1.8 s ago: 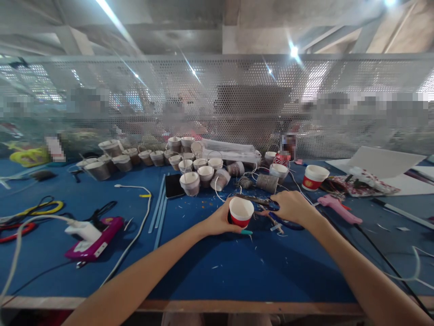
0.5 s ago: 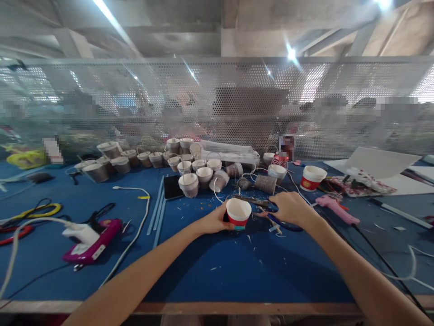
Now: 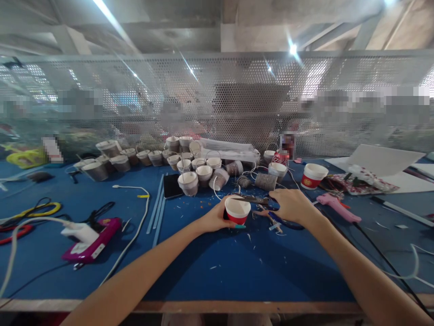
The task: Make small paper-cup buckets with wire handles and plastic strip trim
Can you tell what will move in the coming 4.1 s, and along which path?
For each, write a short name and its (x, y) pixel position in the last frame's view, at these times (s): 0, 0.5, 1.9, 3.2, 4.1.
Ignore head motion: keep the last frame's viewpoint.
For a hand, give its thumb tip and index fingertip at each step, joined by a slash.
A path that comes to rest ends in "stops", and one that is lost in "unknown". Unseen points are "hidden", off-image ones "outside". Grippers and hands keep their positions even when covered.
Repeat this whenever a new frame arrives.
red and white paper cup: (237, 211) (236, 211) (237, 212) (229, 201) (224, 198)
dark-handled scissors: (270, 205) (271, 206) (271, 206) (267, 192) (271, 187)
left hand: (238, 227)/(239, 195) (238, 227)/(241, 200) (238, 227)/(238, 194) (230, 206)/(231, 195) (231, 210)/(221, 185)
right hand: (262, 209)/(273, 202) (263, 209)/(272, 202) (262, 209)/(274, 204) (260, 197)/(274, 199) (269, 188)/(281, 190)

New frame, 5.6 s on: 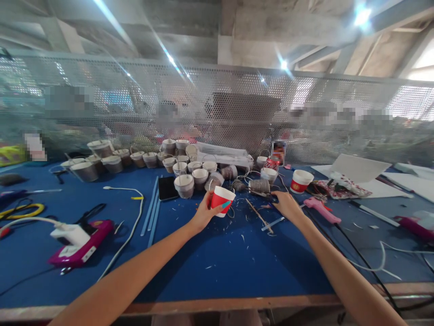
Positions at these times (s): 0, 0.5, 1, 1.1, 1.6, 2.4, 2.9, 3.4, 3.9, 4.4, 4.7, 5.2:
red and white paper cup: (222, 201) (223, 201) (210, 191) (211, 191) (219, 194) (208, 214) (229, 222) stops
dark-handled scissors: (269, 197) (271, 193) (278, 198) stops
twine-wrapped wire piece: (259, 215) (259, 215) (259, 215) (259, 215) (259, 215) (256, 215) (254, 215) (251, 207) (266, 188) (266, 190) (264, 191) (254, 208)
thin white cord: (228, 199) (228, 199) (228, 199) (228, 199) (228, 199) (228, 199) (227, 199) (225, 200) (214, 196) (204, 202) (216, 204) (211, 210)
left hand: (224, 206)/(219, 193) (226, 206)/(220, 194) (211, 194)/(203, 184) (210, 194)/(204, 185) (211, 188)/(210, 178) (216, 209)/(217, 186) (216, 197)/(220, 191) (213, 201)/(214, 200) (212, 203)/(209, 195) (210, 201)/(207, 198) (209, 202)/(211, 191) (201, 200)/(205, 196)
right hand: (272, 203)/(270, 193) (273, 196)/(271, 190) (272, 199)/(270, 193) (272, 200)/(269, 195) (268, 192)/(270, 200) (255, 218)/(257, 215) (255, 216)/(256, 217) (252, 212)/(255, 213) (267, 194)/(269, 197) (265, 195)/(267, 198) (264, 197)/(266, 200) (258, 213)/(259, 214)

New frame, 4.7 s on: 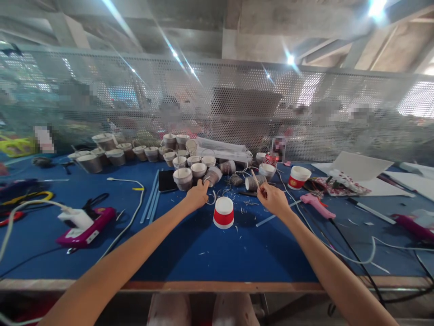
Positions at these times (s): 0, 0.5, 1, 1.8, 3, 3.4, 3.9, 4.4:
twine-wrapped cup bucket: (254, 183) (254, 183) (254, 183) (254, 181) (243, 168) (218, 169) (207, 178) (208, 179)
twine-wrapped wire piece: (259, 186) (248, 201) (248, 202) (250, 198) (249, 213) stops
thin white cord: (212, 197) (205, 202) (247, 158) (243, 169) stops
left hand: (205, 194)/(208, 184) (197, 192)/(201, 188) (248, 151)/(246, 139) (250, 188)/(255, 169) (236, 175)/(244, 157) (216, 181)/(204, 160) (213, 190)/(199, 167) (214, 193)/(208, 173)
right hand: (259, 191)/(261, 194) (253, 206)/(253, 207) (254, 207)/(254, 209) (253, 201)/(254, 203) (265, 192)/(271, 184) (266, 192)/(274, 187) stops

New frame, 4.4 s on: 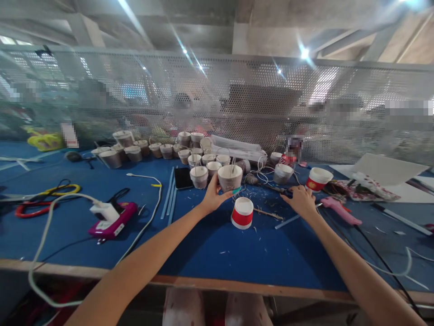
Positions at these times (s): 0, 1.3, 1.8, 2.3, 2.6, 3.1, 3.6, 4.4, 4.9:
twine-wrapped cup bucket: (230, 177) (243, 188) (239, 185) (226, 181) (226, 184) (228, 185) (232, 185) (254, 189) (254, 189)
bundle of translucent white plastic strips: (238, 149) (238, 149) (238, 149) (238, 149) (238, 149) (235, 146) (307, 75) (290, 142) (276, 140)
left hand: (234, 192)/(227, 171) (239, 199)/(239, 177) (236, 197)/(234, 176) (227, 192)/(220, 176) (229, 194)/(222, 176) (227, 189)/(226, 176) (234, 196)/(228, 178) (219, 191)/(218, 182) (244, 146)/(241, 149)
right hand: (283, 194)/(290, 190) (262, 203)/(254, 184) (266, 199)/(265, 185) (270, 180)/(270, 178) (250, 163)/(248, 148) (249, 153)/(247, 152) (280, 119)/(284, 118) (301, 125)/(291, 137) (284, 131)/(285, 142)

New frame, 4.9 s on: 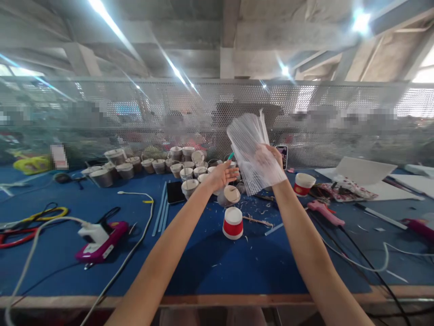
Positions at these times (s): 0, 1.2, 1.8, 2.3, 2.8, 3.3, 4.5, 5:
twine-wrapped cup bucket: (229, 196) (229, 196) (229, 196) (229, 196) (229, 196) (229, 196) (243, 185) hidden
bundle of translucent white plastic strips: (256, 153) hidden (189, 144) (179, 142) (170, 141) (187, 144) hidden (229, 163)
right hand: (264, 145)/(265, 153) (230, 170)/(235, 181) (239, 162)/(240, 166) (230, 163)/(233, 173) (249, 172)/(251, 178) (246, 169)/(248, 164) (241, 194)/(237, 180) (240, 185)/(238, 178)

